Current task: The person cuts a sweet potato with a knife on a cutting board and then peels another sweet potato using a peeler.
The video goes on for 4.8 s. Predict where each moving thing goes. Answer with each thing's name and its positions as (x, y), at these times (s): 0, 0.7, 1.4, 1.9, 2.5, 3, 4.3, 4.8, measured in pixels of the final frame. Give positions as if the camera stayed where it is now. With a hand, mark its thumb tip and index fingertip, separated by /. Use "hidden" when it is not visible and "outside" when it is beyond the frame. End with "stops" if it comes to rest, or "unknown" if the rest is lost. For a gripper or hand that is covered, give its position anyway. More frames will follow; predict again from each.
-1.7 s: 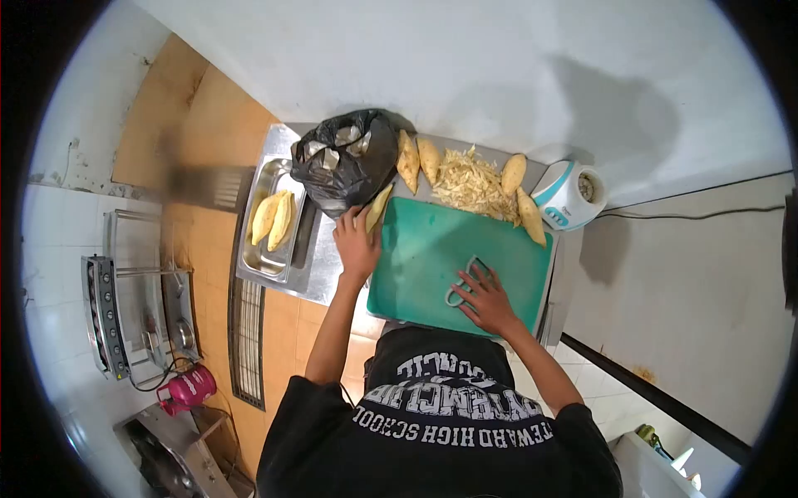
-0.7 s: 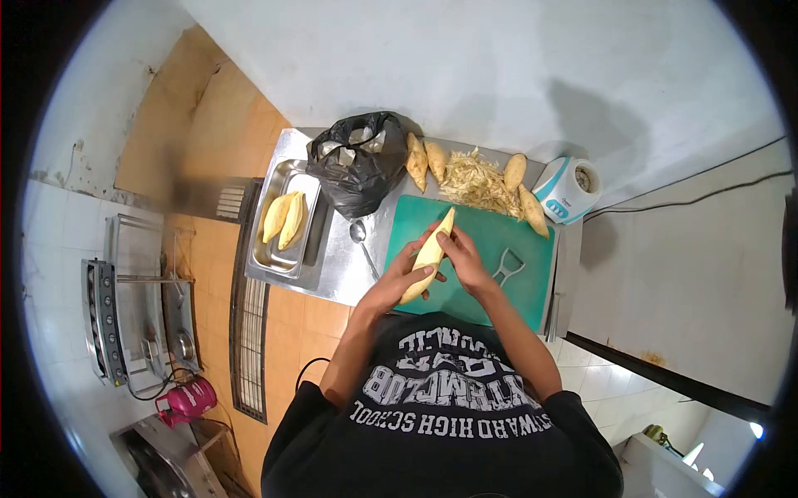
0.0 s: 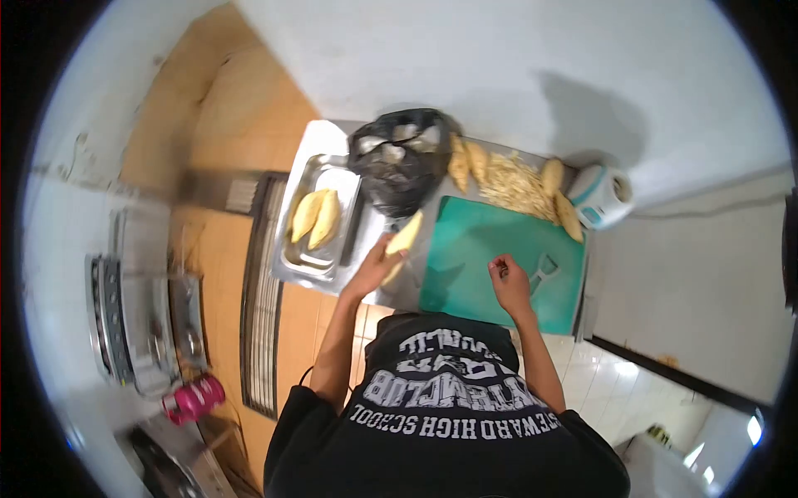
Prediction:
peeled sweet potato: (400, 247) (481, 259) (476, 260) (476, 260) (476, 260) (476, 260) (493, 262) (453, 233)
peeled sweet potato: (324, 220) (324, 220) (332, 208) (324, 206) (271, 224) (251, 208) (479, 255) (435, 229)
left hand: (406, 253)/(399, 239) (462, 254)/(458, 230) (339, 209)/(326, 201) (332, 217)/(319, 186) (255, 223)/(266, 201) (234, 185)/(253, 180) (478, 259)/(478, 241) (438, 238)/(430, 218)
right hand: (488, 267)/(492, 259) (516, 277)/(518, 260) (513, 279)/(520, 256) (467, 269)/(482, 250) (282, 245)/(295, 219) (267, 230)/(268, 215) (587, 298)/(604, 290) (578, 313)/(586, 306)

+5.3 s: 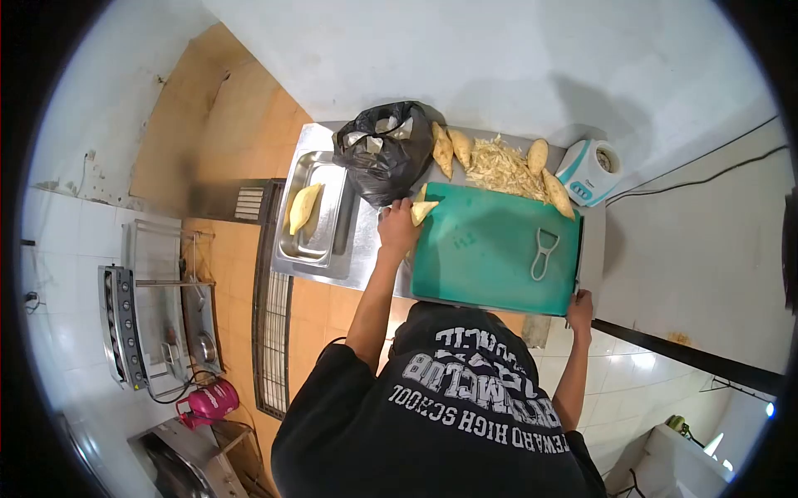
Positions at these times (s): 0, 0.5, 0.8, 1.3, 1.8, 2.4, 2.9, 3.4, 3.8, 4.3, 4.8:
peeled sweet potato: (414, 214) (479, 237) (479, 232) (489, 240) (482, 238) (480, 232) (475, 238) (468, 237) stops
kitchen knife: (580, 266) (575, 302) (521, 264) (517, 256) (516, 255) (511, 257) (523, 237) (517, 261) (507, 256) stops
left hand: (420, 220)/(409, 202) (494, 237)/(491, 217) (489, 231)/(487, 218) (497, 242)/(503, 225) (495, 239)/(500, 222) (492, 232)/(492, 216) (467, 224)/(453, 203) (479, 245)/(485, 230) stops
right hand: (571, 292)/(578, 288) (561, 311)/(570, 301) (520, 297)/(532, 276) (518, 293)/(528, 268) (520, 294)/(527, 268) (515, 294)/(522, 267) (525, 274)/(535, 247) (519, 298)/(529, 271) (514, 296)/(518, 268) (521, 292)/(522, 264) (525, 292)/(524, 264)

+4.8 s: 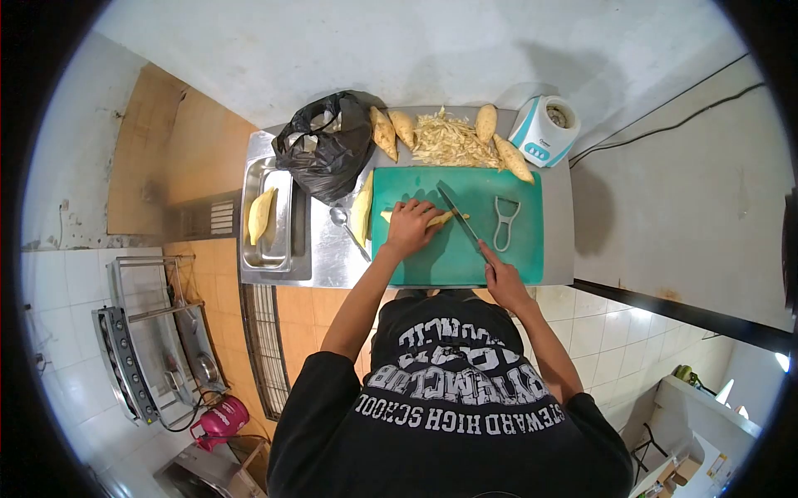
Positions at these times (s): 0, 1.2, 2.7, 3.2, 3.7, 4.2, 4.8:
peeled sweet potato: (418, 218) (417, 219) (415, 220) (402, 242) (422, 238) (419, 228) (411, 228)
kitchen knife: (465, 225) (454, 215) (464, 209) (454, 232) (464, 233) (473, 222) (454, 242)
left hand: (438, 224)/(442, 211) (439, 224)/(440, 212) (424, 206)/(428, 200) (393, 207)/(417, 219) (430, 216)/(434, 215) (433, 221)/(429, 214) (420, 224)/(416, 211)
right hand: (488, 266)/(482, 237) (475, 251)/(469, 224) (477, 248)/(478, 217) (479, 272)/(472, 244) (482, 270)/(479, 241) (487, 261)/(489, 233) (475, 272)/(470, 245)

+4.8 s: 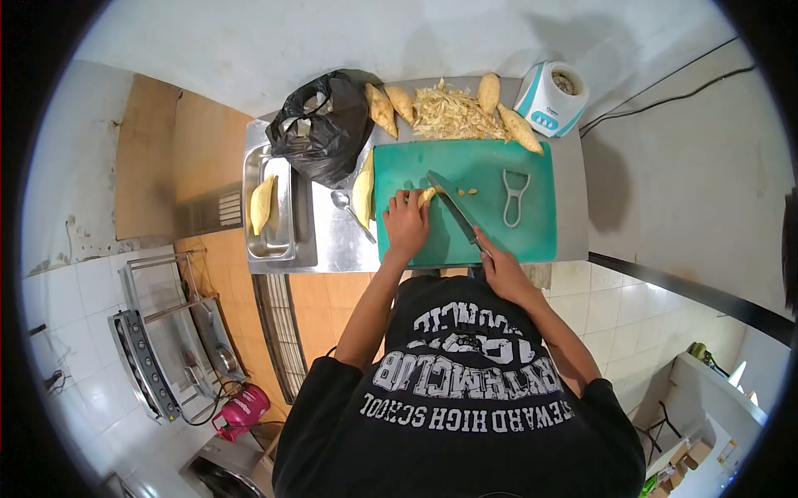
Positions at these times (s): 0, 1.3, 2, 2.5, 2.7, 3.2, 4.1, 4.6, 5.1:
peeled sweet potato: (363, 190) (363, 190) (363, 190) (363, 190) (363, 190) (386, 173) (428, 194) stops
peeled sweet potato: (415, 207) hidden (338, 195) (276, 202) (279, 208) stops
kitchen knife: (460, 219) (527, 206) (503, 195) (456, 212) (445, 211) (457, 211) (479, 205) (482, 211) (463, 171)
left hand: (425, 202)/(419, 189) (457, 156)/(460, 146) (339, 217)/(328, 182) (293, 206)/(283, 187) (317, 205)/(309, 188) (386, 197)/(380, 164) (445, 192)/(449, 177) (445, 192)/(450, 177) (443, 188)/(443, 174)
right hand: (484, 251)/(478, 222) (530, 255)/(535, 230) (505, 244)/(510, 221) (461, 260)/(468, 234) (452, 254)/(460, 228) (467, 252)/(472, 224) (496, 247)/(494, 218) (502, 253)/(499, 225) (478, 209)/(473, 178)

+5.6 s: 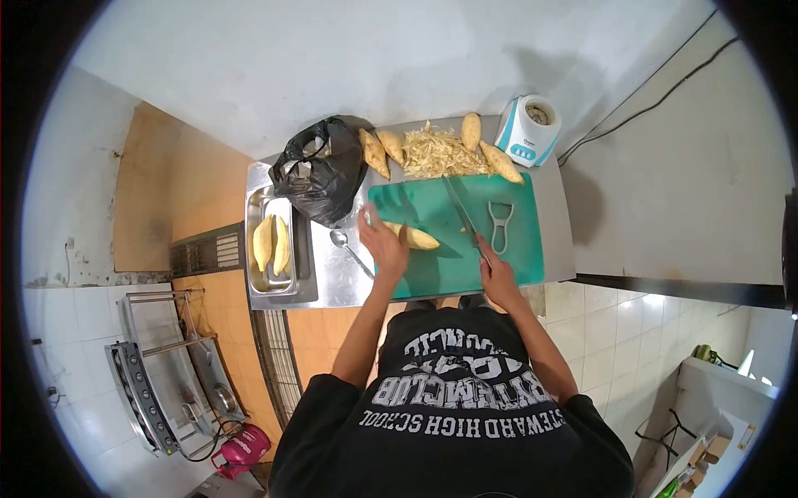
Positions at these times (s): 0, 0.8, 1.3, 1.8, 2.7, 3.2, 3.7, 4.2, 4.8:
peeled sweet potato: (407, 235) (410, 224) (411, 223) (411, 221) (408, 220) (405, 220) (390, 259) (314, 251) (261, 231)
kitchen knife: (466, 220) (459, 214) (462, 217) (462, 237) (449, 220) (454, 200) (455, 196) (450, 210) (450, 210)
left hand: (399, 225)/(376, 211) (445, 221)/(433, 211) (442, 224)/(432, 208) (432, 225)/(430, 212) (431, 224)/(432, 212) (404, 211)/(405, 204) (387, 238)/(394, 236) (312, 258)/(306, 237) (262, 241)/(263, 227)
right hand: (481, 258)/(479, 230) (472, 247)/(473, 221) (476, 250)/(476, 224) (482, 274)/(478, 247) (470, 256)/(464, 230) (459, 227)/(461, 198) (465, 234)/(473, 209) (317, 271)/(315, 232) (270, 253)/(273, 238)

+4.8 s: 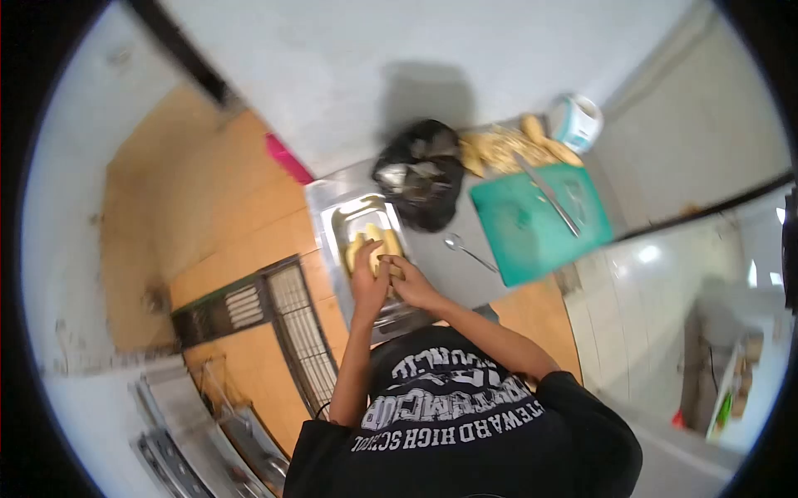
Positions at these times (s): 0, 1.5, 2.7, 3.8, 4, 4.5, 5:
kitchen knife: (549, 197) (593, 198) (608, 215) stops
long unpeeled sweet potato: (561, 152) (561, 152) (561, 152) (579, 144) (576, 169) (550, 199) (551, 199)
left hand: (385, 257)/(379, 241) (526, 157)/(527, 149) (544, 125)/(533, 116) (588, 149)/(580, 133) (579, 152)/(569, 144) (539, 177)/(545, 172) (544, 178)/(546, 177)
right hand: (392, 270)/(386, 254) (606, 221)/(605, 208) (593, 209)/(589, 194) (584, 209)/(582, 189) (575, 210)/(575, 187) (573, 199)/(568, 180) (588, 182)/(567, 184)

